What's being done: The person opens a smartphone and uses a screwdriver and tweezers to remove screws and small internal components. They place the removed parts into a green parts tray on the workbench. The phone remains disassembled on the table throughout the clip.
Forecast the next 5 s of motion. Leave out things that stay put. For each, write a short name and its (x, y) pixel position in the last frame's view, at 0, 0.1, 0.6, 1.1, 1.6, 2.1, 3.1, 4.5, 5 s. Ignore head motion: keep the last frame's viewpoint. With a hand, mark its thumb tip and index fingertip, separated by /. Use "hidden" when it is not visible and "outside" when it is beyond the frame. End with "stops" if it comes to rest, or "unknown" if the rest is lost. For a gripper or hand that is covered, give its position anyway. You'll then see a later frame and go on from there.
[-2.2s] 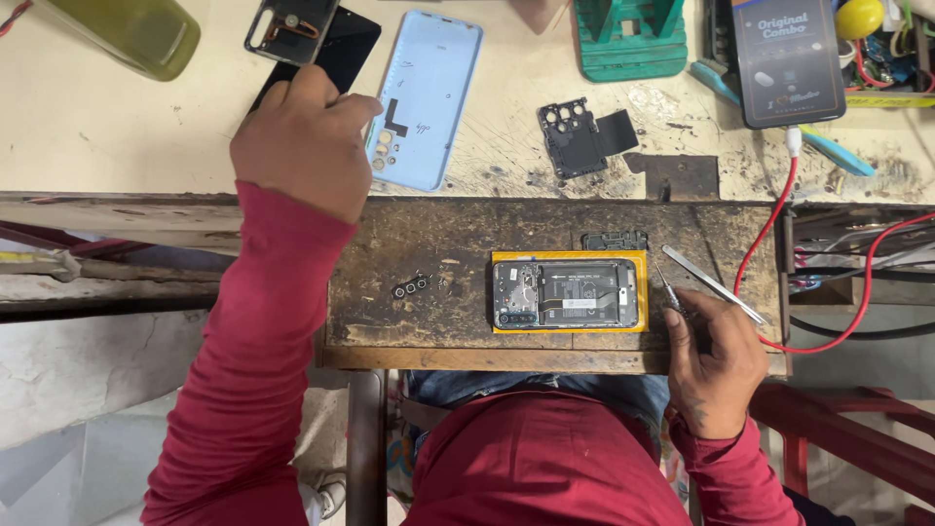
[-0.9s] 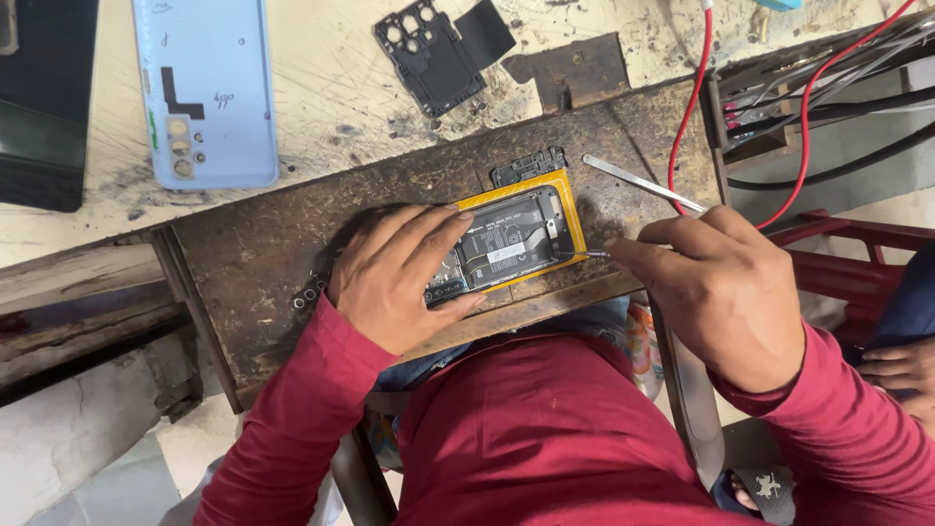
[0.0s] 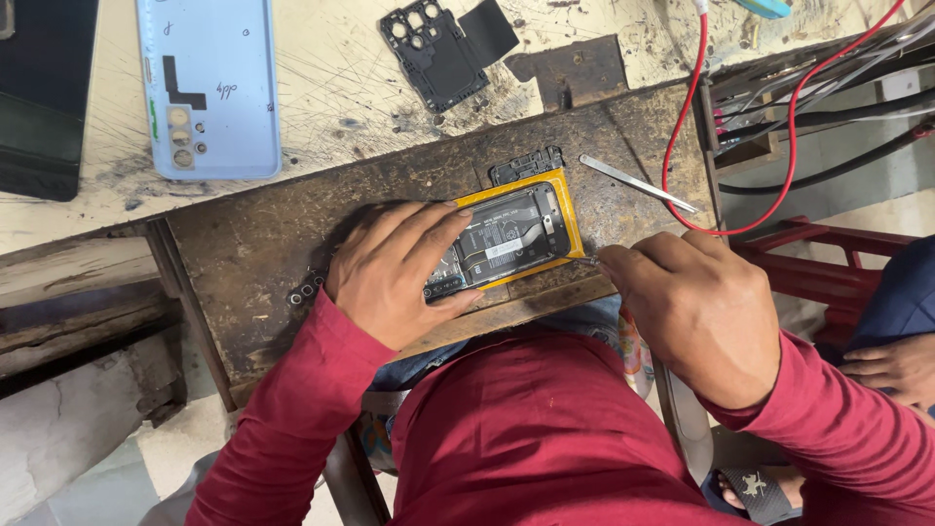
small metal screwdriver: (596, 257) (594, 258) hidden hidden hidden hidden hidden (597, 237) (572, 215)
opened smartphone with exposed battery: (492, 245) (493, 245) (483, 236) (483, 231) (484, 230) (486, 228) (490, 228) (477, 228) (466, 239)
left hand: (475, 295)/(461, 213) (475, 294)/(462, 212) (467, 286)/(457, 204) (467, 283)/(454, 201) (467, 282)/(456, 201) (471, 281)/(459, 199) (472, 282)/(461, 198) (515, 247)/(522, 231) outside
right hand: (633, 292)/(606, 255) (631, 292)/(604, 257) (595, 286)/(606, 272) (586, 278)/(595, 260) (583, 288)/(588, 265) (593, 278)/(591, 257) (595, 274)/(589, 258) (619, 254)/(602, 229) (579, 229)/(582, 210)

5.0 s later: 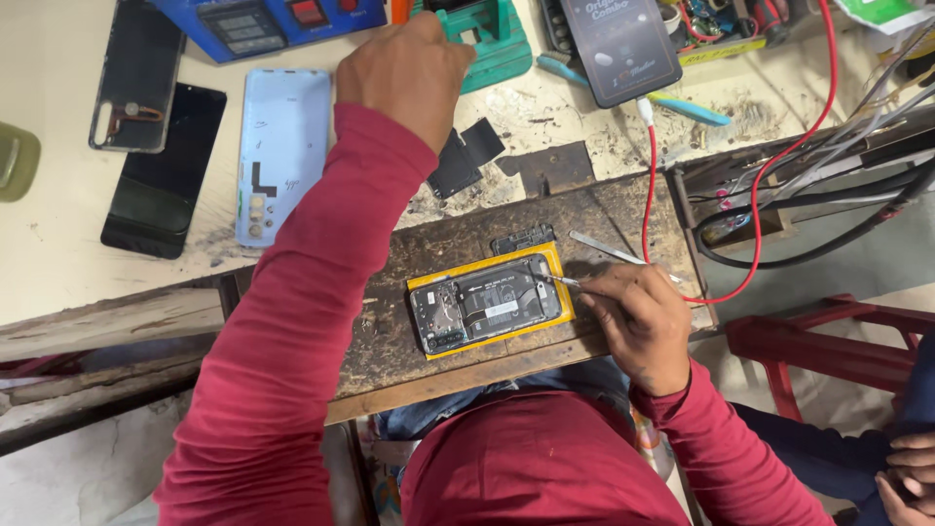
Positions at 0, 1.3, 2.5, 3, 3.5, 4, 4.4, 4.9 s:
small metal screwdriver: (581, 285) (611, 281) (601, 285) (598, 280) (602, 274) (620, 285) (617, 282) (537, 301)
opened smartphone with exposed battery: (486, 304) (483, 297) (484, 302) (484, 302) (484, 302) (496, 301) (508, 298) (511, 300)
left hand: (446, 66)/(463, 57) (556, 297)/(550, 295) (450, 68)/(446, 56) (438, 65)/(437, 59) (375, 131)/(379, 109) (468, 364)/(439, 269) (477, 355)/(458, 266) (488, 355)/(462, 264)
right hand: (589, 298)/(589, 281) (606, 286)/(614, 269) (595, 290)/(604, 273) (596, 285)/(604, 268) (608, 281)/(616, 266) (616, 294)/(622, 271) (614, 290)/(619, 278) (571, 309)/(546, 292)

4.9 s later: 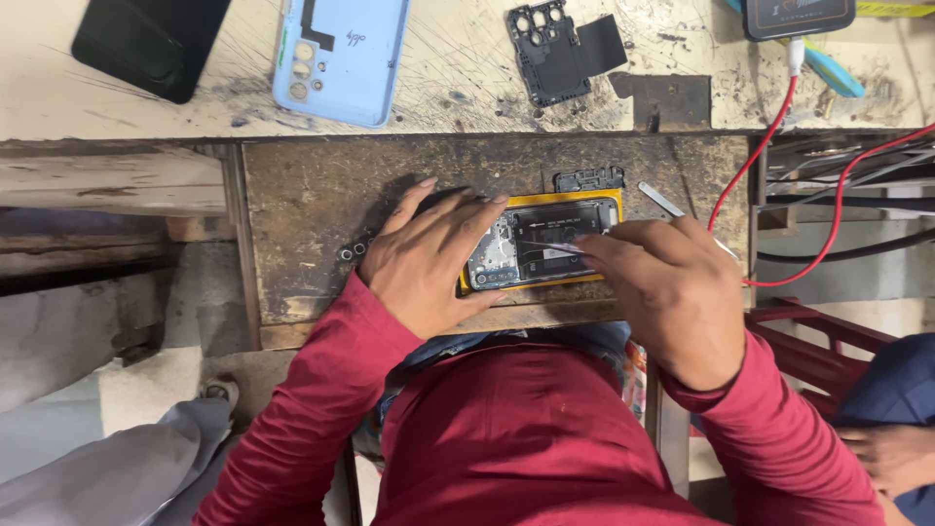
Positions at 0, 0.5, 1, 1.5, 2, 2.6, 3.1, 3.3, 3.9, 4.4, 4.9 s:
small metal screwdriver: (576, 250) (555, 225) (545, 222) hidden hidden hidden hidden hidden (535, 223) (590, 196) (624, 232)
opened smartphone with exposed battery: (541, 244) (541, 244) (538, 246) (509, 260) (500, 261) (518, 249) (531, 255) (531, 250) (536, 241) (523, 243) (516, 241)
left hand: (499, 297)/(499, 193) (501, 299)/(499, 192) (498, 298)/(496, 195) (481, 291)/(480, 201) (480, 292)/(469, 204) (480, 290)/(478, 198) (487, 296)/(488, 200) (485, 297)/(488, 200) (493, 271)/(481, 204) (455, 238)/(455, 228) (536, 50)/(551, 41)
right hand: (609, 266)/(591, 242) (593, 242)/(569, 216) (580, 248)/(561, 223) (523, 243)/(528, 225) (512, 236)/(517, 220) (527, 229)/(528, 213) (544, 228)/(546, 211) (549, 226)/(546, 208) (584, 237)/(550, 218) (609, 205)/(617, 187) (627, 238)/(635, 225)

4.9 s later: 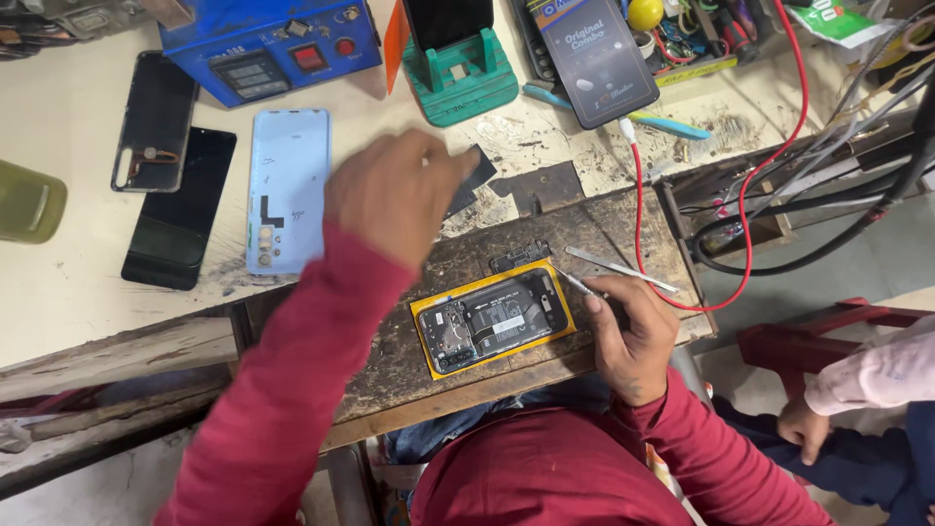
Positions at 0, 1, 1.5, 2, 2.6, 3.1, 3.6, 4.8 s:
small metal screwdriver: (584, 289) (559, 298) (516, 328) (520, 326) (513, 326) hidden hidden hidden
opened smartphone with exposed battery: (492, 320) (496, 321) (520, 319) (524, 318) (525, 317) (515, 316) (510, 313) (501, 315)
left hand: (450, 177)/(460, 168) (466, 374)/(432, 290) (479, 381)/(444, 297) (484, 381)/(448, 296) (484, 383)/(451, 295) (480, 376)/(445, 295) (477, 372)/(446, 290) (474, 370)/(444, 294)
right hand: (589, 294)/(591, 281) (563, 307)/(565, 288) (565, 337)/(521, 318) (565, 339)/(528, 319) (551, 345)/(519, 320) (506, 354)/(513, 339) (509, 347)/(503, 332) (495, 341)/(501, 328)

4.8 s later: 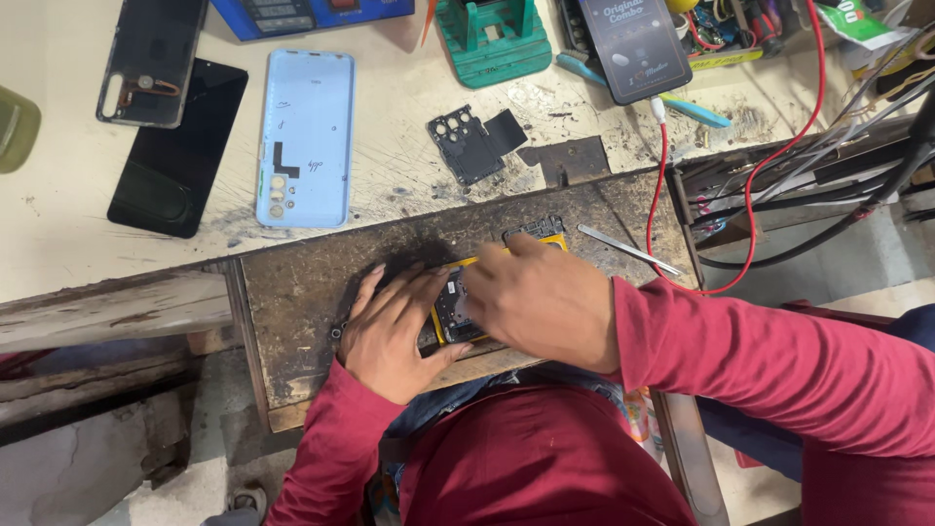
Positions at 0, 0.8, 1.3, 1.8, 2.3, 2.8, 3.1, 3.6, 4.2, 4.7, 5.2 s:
small metal screwdriver: hidden (499, 281) (678, 176) (591, 255) (735, 217) (599, 264) (566, 291) (525, 336) hidden hidden hidden
left hand: (466, 349)/(441, 270) (476, 325)/(463, 291) (459, 308)/(464, 304) (458, 304)/(458, 299) (466, 306)/(468, 290) (466, 307)/(466, 294) (450, 310)/(456, 292) (471, 362)/(444, 276) (469, 356)/(446, 276) (471, 348)/(445, 270) (474, 349)/(444, 271)
right hand: (495, 319)/(501, 305) (548, 294)/(513, 280) (668, 203)/(684, 185) (605, 268)/(612, 248) (727, 217)/(756, 208) (600, 270)/(601, 251) (575, 301)/(574, 282) (576, 355)/(534, 332) (530, 377)/(517, 353) (512, 369)/(512, 347) (516, 365)/(517, 344)

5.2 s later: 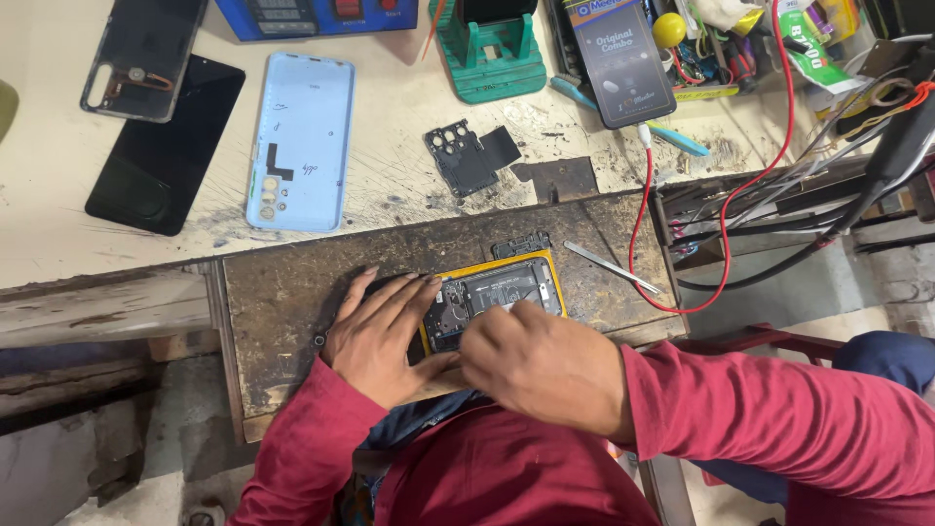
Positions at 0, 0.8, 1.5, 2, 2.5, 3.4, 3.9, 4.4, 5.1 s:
small metal screwdriver: hidden hidden hidden (500, 324) (481, 290) hidden hidden hidden hidden
opened smartphone with exposed battery: (489, 304) (491, 303) (495, 307) (490, 307) (489, 310) (461, 337) (461, 337) (462, 339) (477, 319)
left hand: (456, 361)/(430, 282) (456, 357)/(433, 281) (463, 365)/(448, 291) (440, 340)/(443, 330) (433, 331)/(436, 317) (424, 330)/(432, 317) stops
right hand: (500, 378)/(501, 357) (503, 373)/(502, 353) (553, 359)/(509, 336) (525, 334)/(507, 315) (522, 291)/(489, 277) (467, 316)/(469, 297) (459, 307)/(467, 296) (463, 306)/(467, 294) (487, 297)/(479, 288)

